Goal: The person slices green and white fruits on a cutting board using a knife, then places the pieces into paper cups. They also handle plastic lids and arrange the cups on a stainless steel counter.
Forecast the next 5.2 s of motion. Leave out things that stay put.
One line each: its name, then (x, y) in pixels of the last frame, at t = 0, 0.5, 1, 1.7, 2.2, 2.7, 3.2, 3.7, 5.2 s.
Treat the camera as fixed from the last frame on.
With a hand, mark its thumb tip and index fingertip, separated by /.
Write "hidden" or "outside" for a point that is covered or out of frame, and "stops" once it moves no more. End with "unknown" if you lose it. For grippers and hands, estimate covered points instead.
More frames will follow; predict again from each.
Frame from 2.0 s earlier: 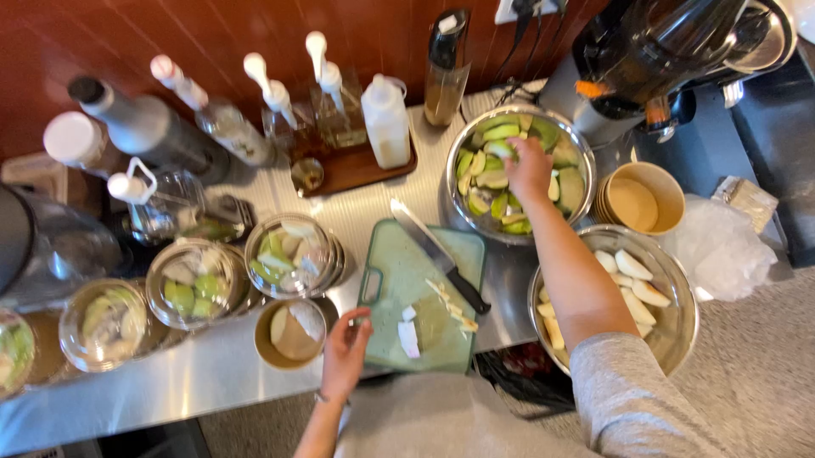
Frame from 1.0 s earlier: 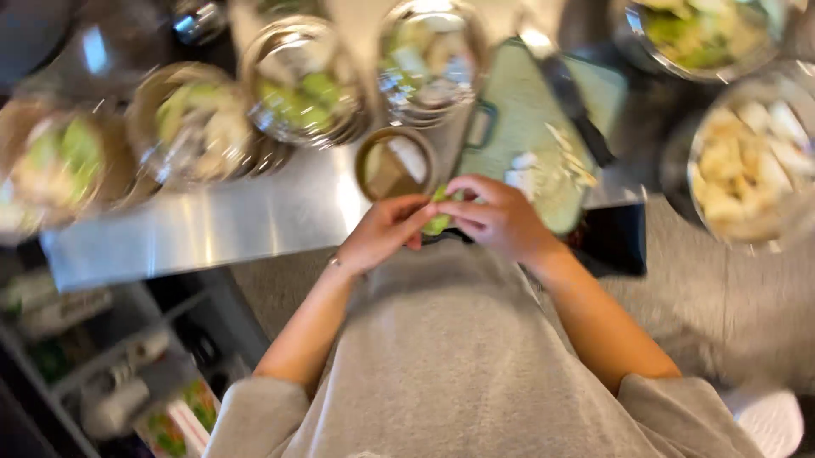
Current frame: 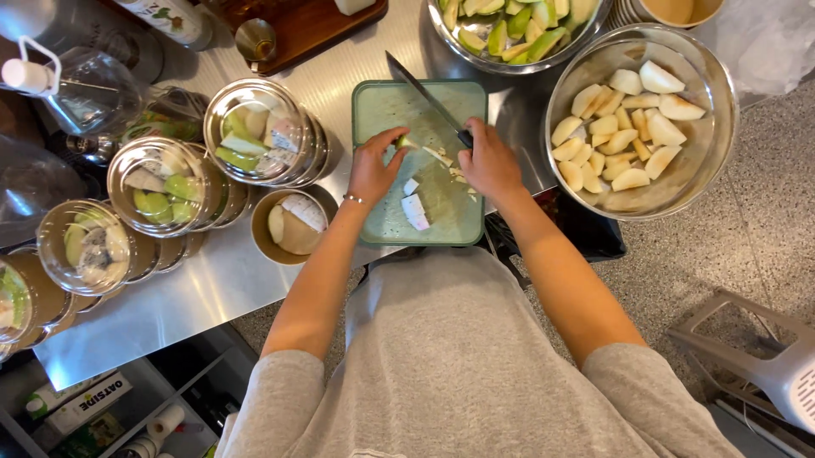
black-handled kitchen knife: (436, 106) (451, 127) (424, 123) (425, 127) (430, 135) (424, 133) (426, 138) (434, 145) (402, 162)
green guava wedge: (401, 140) (406, 137) (406, 133) (406, 130) (410, 135) (409, 132) (404, 128) (408, 125) (272, 258)
left hand: (407, 152)/(406, 129) (414, 138)/(404, 122) (411, 139)/(404, 122) (413, 137)/(404, 122) (418, 141)/(410, 126) (414, 135)/(408, 121) (412, 135)/(404, 125) (417, 128)/(406, 119) (243, 262)/(236, 260)
right hand: (467, 153)/(471, 125) (466, 175)/(475, 161) (446, 168)/(451, 157) (448, 174)/(452, 160) (452, 176)/(455, 163) (450, 178)/(452, 163) (456, 185)/(459, 182) (459, 190)/(462, 180) (300, 279)/(298, 249)

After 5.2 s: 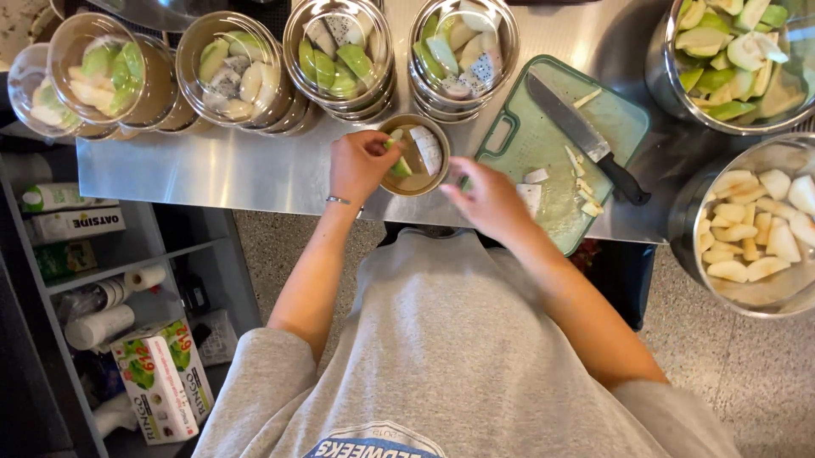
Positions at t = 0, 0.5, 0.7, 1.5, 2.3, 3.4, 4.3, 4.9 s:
black-handled kitchen knife: (587, 137) (587, 137) (587, 137) (587, 137) (587, 137) (587, 137) (596, 141) (595, 174)
green guava wedge: (399, 158) (403, 151) (406, 151) (423, 145) (388, 145) stops
green guava wedge: hidden hidden hidden hidden hidden hidden (527, 188) (555, 194)
left hand: (400, 145)/(389, 139) (373, 157)/(370, 138) (389, 169)/(381, 142) (401, 173)/(396, 143) (498, 166)/(503, 149) (514, 216)/(537, 183) (525, 177)/(540, 183) (550, 203)/(553, 186)
right hand: (445, 192)/(453, 164) (405, 157)/(400, 159) (407, 155)/(405, 159) (419, 158)/(434, 174) (730, 125)/(737, 127) unknown

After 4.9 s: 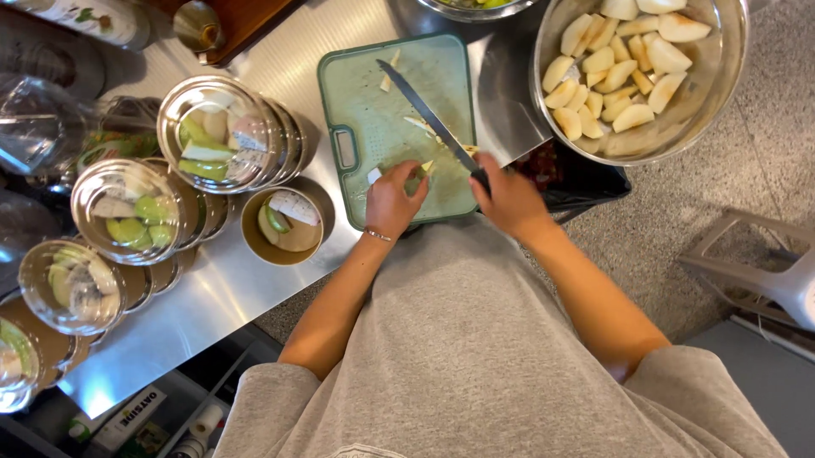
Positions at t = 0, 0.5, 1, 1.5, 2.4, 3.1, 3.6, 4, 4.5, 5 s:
black-handled kitchen knife: (439, 130) (423, 155) (436, 159) (457, 147) (471, 101) (429, 71) (455, 57) (570, 27) (625, 43) (619, 55)
green guava wedge: (424, 168) (427, 168) (427, 165) (404, 156) (424, 189) (255, 230) (257, 228) (280, 238) stops
left hand: (426, 177)/(417, 163) (429, 178)/(417, 173) (428, 180)/(417, 174) (399, 165)/(391, 157) (410, 210)/(407, 194) (264, 239)/(251, 239) (273, 241)/(248, 228) (320, 208)/(308, 192) outside outside
right hand: (470, 181)/(476, 157) (455, 203)/(462, 191) (458, 208)/(465, 201) (471, 201)/(479, 191) (445, 176)/(457, 152) (440, 123)/(444, 122) (465, 116)/(467, 118) (554, 91)/(558, 88) (607, 120)/(623, 97) (614, 129)/(622, 107)

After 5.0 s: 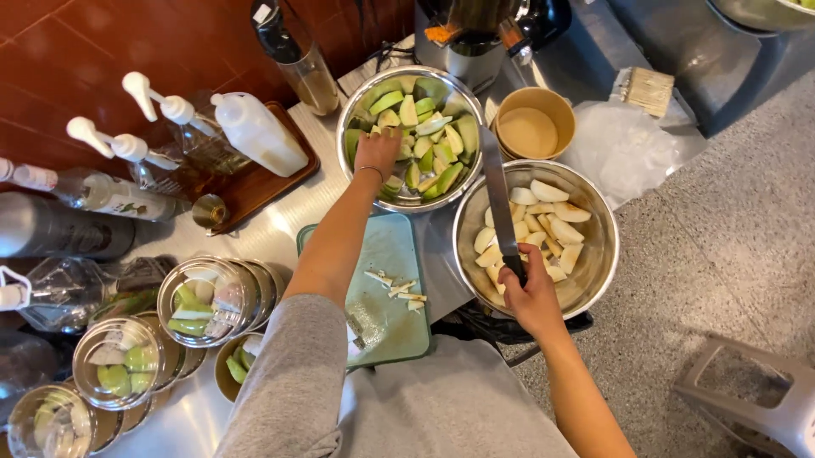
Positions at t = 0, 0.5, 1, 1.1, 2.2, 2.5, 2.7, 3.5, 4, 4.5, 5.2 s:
black-handled kitchen knife: (503, 210) (492, 213) (397, 229) (367, 238) (364, 257) (366, 254) (336, 280) (403, 242) (407, 246) (347, 264) (323, 283)
green guava wedge: hidden (401, 131) (385, 276) (378, 296) (367, 286) (359, 283) (358, 301) (339, 290) (337, 298) (259, 371) (262, 368)
left hand: (387, 152)/(396, 140) (406, 148)/(400, 135) (391, 273)/(399, 278) (387, 289)/(394, 293) (380, 305)/(366, 268) (371, 295)/(361, 266) (366, 306)/(363, 278) (333, 280)/(355, 284) (326, 293)/(351, 290) (277, 366)/(267, 368) (286, 362)/(263, 357)
right hand: (505, 268)/(513, 249) (499, 270)/(506, 252) (433, 286)/(447, 254) (415, 297)/(427, 261) (391, 292)/(405, 271) (405, 288)/(409, 275) (406, 309)/(407, 296) (435, 271)/(436, 261) (444, 280)/(446, 268) (409, 282)/(409, 273) (394, 301)/(395, 291)

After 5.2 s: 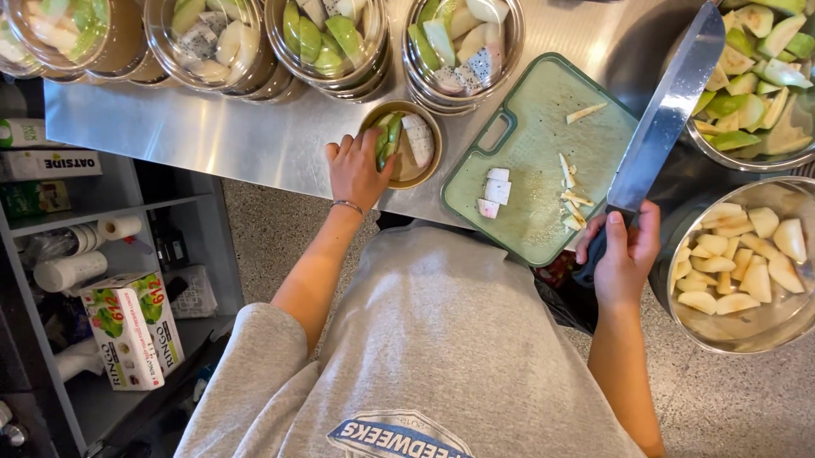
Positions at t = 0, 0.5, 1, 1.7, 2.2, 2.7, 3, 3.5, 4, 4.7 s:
black-handled kitchen knife: (649, 146) (648, 148) (585, 126) (547, 128) (513, 158) stops
peeled white fruit wedge: hidden hidden hidden hidden (787, 340) (787, 340) (787, 340) (768, 290) (780, 304) (378, 167)
left hand: (394, 158)/(379, 133) (375, 156)/(364, 137) (399, 202)/(399, 191) (486, 231)/(490, 221) (528, 233)/(534, 223) (561, 238)/(565, 233) (568, 241)/(572, 236) (573, 239)/(575, 233) (544, 252)/(547, 244) (356, 177)/(352, 167)
right hand: (615, 211)/(620, 202) (614, 206)/(620, 198) (576, 189)/(591, 173) (526, 187)/(549, 169) (628, 241)/(636, 229) (611, 252)/(631, 232) (620, 250)/(634, 235) (703, 276)/(732, 277) (691, 288)/(711, 260) (405, 178)/(391, 156)

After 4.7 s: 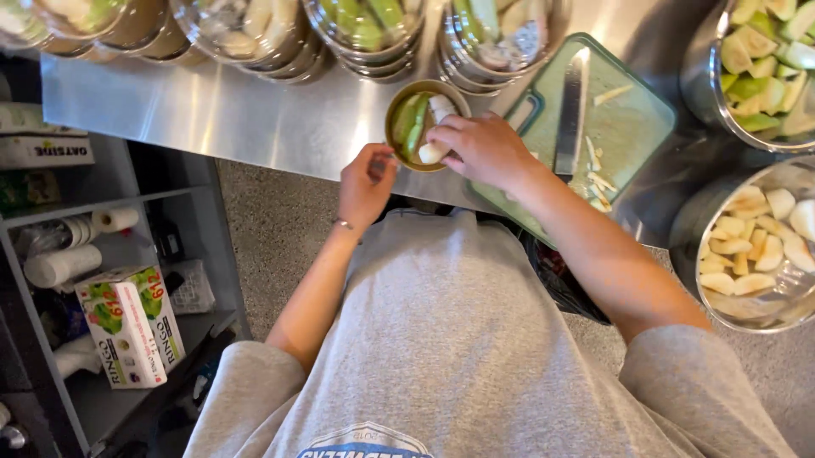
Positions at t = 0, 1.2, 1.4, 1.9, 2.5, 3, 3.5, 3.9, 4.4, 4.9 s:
peeled white fruit wedge: (433, 150) (388, 148) stops
peeled white fruit wedge: hidden (778, 235) (755, 223) (764, 228) (393, 137) (398, 142) stops
peeled white fruit wedge: hidden hidden hidden hidden hidden hidden hidden (741, 227) (752, 247) (426, 161)
left hand: (395, 164)/(390, 153) (573, 193)/(576, 190) (600, 203)/(604, 199) (550, 187)/(554, 180) (363, 158)/(358, 149) (380, 154)/(378, 145) (541, 201)/(550, 192) (614, 239)/(625, 233) (592, 224)/(597, 217) (419, 183)/(412, 163)
right hand: (447, 165)/(433, 141) (748, 232)/(791, 235) (728, 231)/(759, 234) (742, 242)/(775, 237) (397, 139)/(405, 123) (431, 137)/(435, 116) (747, 221)/(763, 217) (719, 242)/(739, 226) (719, 239)/(746, 230) (424, 174)/(427, 147)

